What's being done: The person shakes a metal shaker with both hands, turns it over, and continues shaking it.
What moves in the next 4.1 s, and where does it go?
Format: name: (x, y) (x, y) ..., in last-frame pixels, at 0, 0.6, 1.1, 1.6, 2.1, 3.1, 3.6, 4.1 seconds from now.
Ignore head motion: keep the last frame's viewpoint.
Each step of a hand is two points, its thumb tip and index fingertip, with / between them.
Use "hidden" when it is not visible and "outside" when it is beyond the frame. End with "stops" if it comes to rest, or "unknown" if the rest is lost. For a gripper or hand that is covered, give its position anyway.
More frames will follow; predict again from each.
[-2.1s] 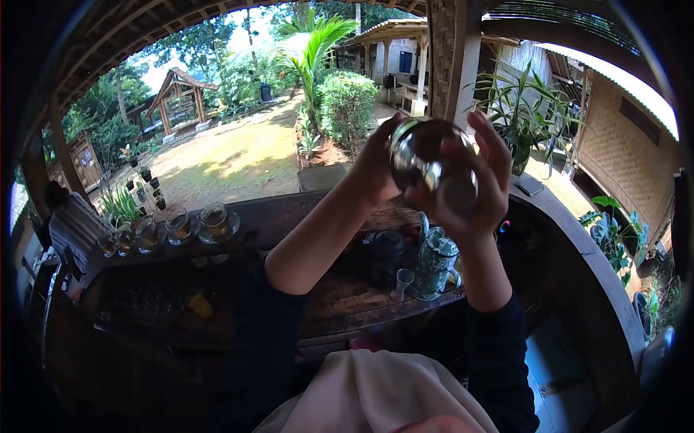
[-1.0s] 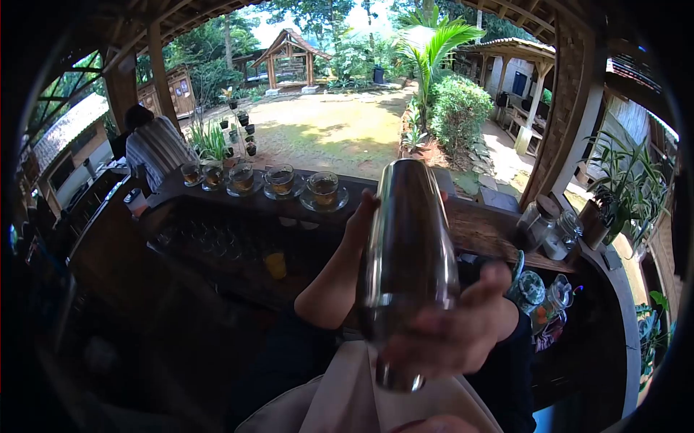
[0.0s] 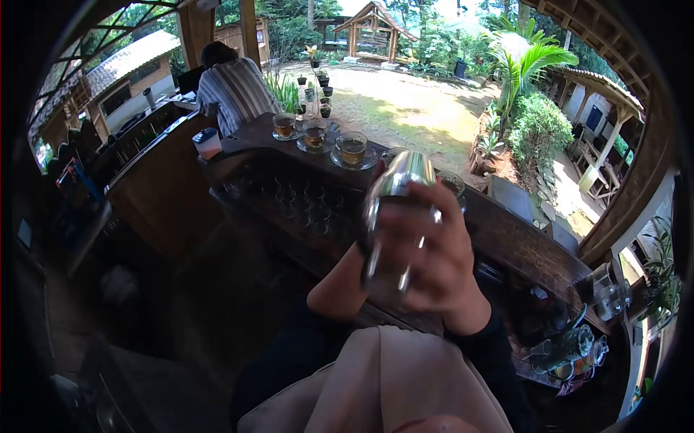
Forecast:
stainless steel cocktail shaker: (399, 211) (343, 243) (358, 224) (397, 212) (414, 235) (385, 211) (361, 199) (370, 187)
left hand: (368, 166)/(427, 170) (305, 178)/(367, 167) (336, 167)/(389, 163) (361, 176)/(401, 181) (371, 183)/(420, 190) (353, 199)/(392, 195) (341, 183)/(368, 180) (341, 175)/(371, 172)
right hand: (385, 268)/(387, 245) (342, 305)/(334, 315) (337, 269)/(333, 258) (395, 246)/(411, 218) (415, 285)/(436, 256) (376, 244)/(386, 213) (352, 221)/(364, 189) (367, 217)/(373, 184)

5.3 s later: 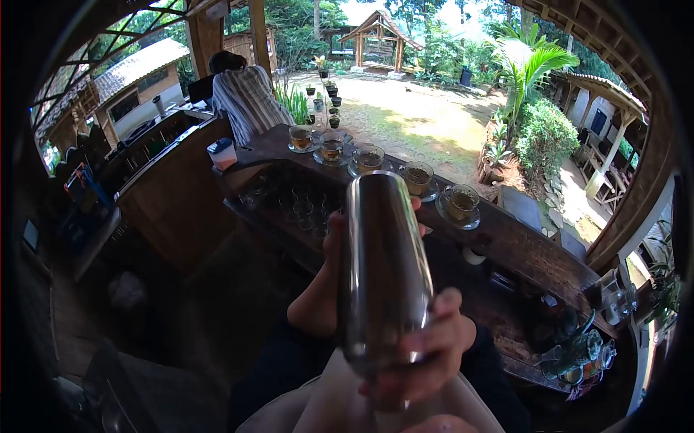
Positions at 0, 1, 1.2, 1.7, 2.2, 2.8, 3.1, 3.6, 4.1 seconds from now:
stainless steel cocktail shaker: (384, 276) (396, 266) (414, 252) (465, 291) (457, 288) (404, 213) (380, 269) (392, 256) (423, 284)
left hand: (329, 209)/(398, 198) (349, 202)/(411, 185) (365, 208)/(412, 197) (406, 227)/(464, 216) (400, 227)/(456, 218) (374, 206)/(410, 203) (338, 200)/(406, 198) (354, 194)/(419, 190) (383, 220)/(441, 215)
right hand: (376, 347)/(382, 352) (384, 327)/(388, 342) (410, 307)/(418, 300) (457, 340)/(476, 343) (452, 331)/(471, 335) (402, 237)/(415, 206) (379, 311)/(377, 316) (379, 322)/(388, 319) (427, 342)/(426, 347)

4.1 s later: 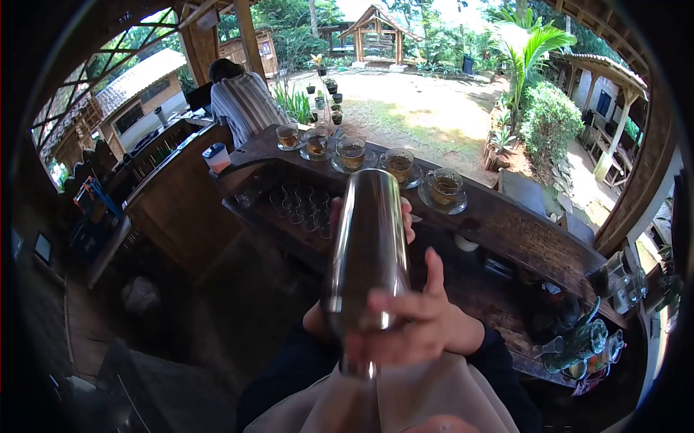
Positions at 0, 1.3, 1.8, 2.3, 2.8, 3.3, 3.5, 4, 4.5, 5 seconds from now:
stainless steel cocktail shaker: (367, 265) (351, 205) (343, 220) (408, 279) (433, 295) (389, 273) (367, 219) (352, 204) (398, 220) (443, 236)
left hand: (336, 205)/(393, 196) (325, 167)/(374, 170) (315, 178)/(370, 174) (344, 226)/(415, 193) (378, 236)/(454, 227) (330, 225)/(395, 195) (346, 201)/(376, 199) (331, 186)/(361, 182) (373, 203)/(411, 199) (388, 205)/(424, 200)
right hand: (369, 325)/(358, 328) (344, 261)/(341, 248) (335, 276)/(321, 273) (406, 340)/(401, 352) (417, 345)/(420, 357) (377, 331)/(384, 337) (349, 255)/(360, 221) (333, 227)/(343, 202) (382, 257)/(395, 228) (435, 278)/(464, 244)

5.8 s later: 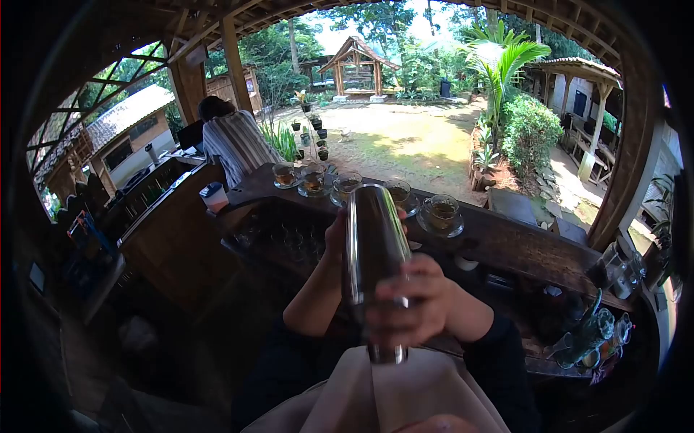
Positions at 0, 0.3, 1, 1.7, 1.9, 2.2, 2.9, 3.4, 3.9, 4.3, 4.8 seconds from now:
stainless steel cocktail shaker: (377, 265) (390, 225) (581, 263) (666, 256) hidden hidden hidden hidden hidden hidden (627, 278)
left hand: (336, 212)/(389, 203) (368, 179)/(409, 183) (565, 177)/(600, 196) (652, 203)/(663, 221) unknown
right hand: (388, 323)/(378, 324) (384, 277)/(378, 258) (551, 324)/(554, 337) unknown

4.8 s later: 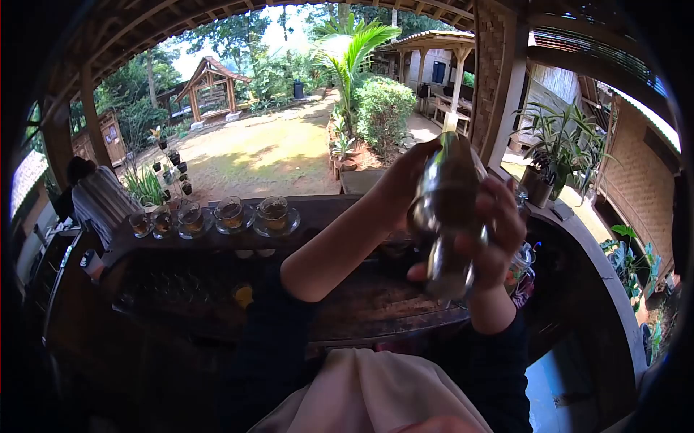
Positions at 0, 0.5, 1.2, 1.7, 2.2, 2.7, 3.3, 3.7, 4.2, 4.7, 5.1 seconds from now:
stainless steel cocktail shaker: (448, 211) (301, 206) (177, 288) (172, 309) (185, 310) (230, 317) (236, 303) (178, 287) (153, 289) (169, 275) (231, 234)
left hand: (433, 149)/(462, 148) (284, 174)/(315, 173) (151, 246)/(194, 223) (137, 285)/(170, 242) (144, 275)/(188, 243) (177, 293)/(201, 247) (183, 282)/(200, 240) (137, 265)/(175, 233) (123, 261)/(158, 228) (143, 246)/(176, 219) (208, 219)/(231, 203)
right hand: (429, 239)/(471, 214) (277, 235)/(276, 205) (187, 327)/(181, 344) (191, 353)/(183, 363) (213, 359)/(205, 370) (275, 366)/(276, 381) (267, 345)/(266, 353) (205, 335)/(198, 349) (169, 333)/(157, 343) (183, 325)/(169, 327) (239, 266)/(223, 243)

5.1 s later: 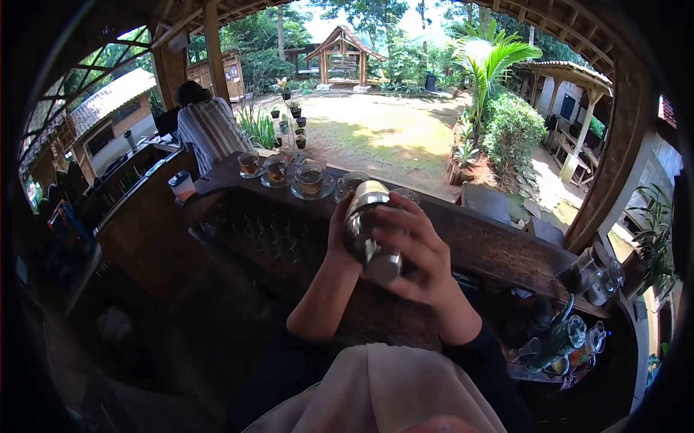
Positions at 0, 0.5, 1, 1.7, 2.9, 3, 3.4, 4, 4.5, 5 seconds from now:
stainless steel cocktail shaker: (372, 225) (485, 206) (576, 216) (626, 356) (662, 276) (656, 302) (645, 266) (581, 256) (480, 231) (398, 230)
left hand: (343, 195)/(376, 187) (446, 192)/(471, 197) (541, 179)/(566, 195) (645, 253)/(663, 253) (653, 238)/(659, 255) (664, 255)/(671, 273) (634, 234)/(641, 251) (544, 231)/(568, 242) (455, 215)/(487, 223) (373, 216)/(415, 211)
right hand: (378, 268)/(374, 240) (487, 230)/(504, 198) (562, 236)/(596, 211) (591, 378)/(602, 413) unknown

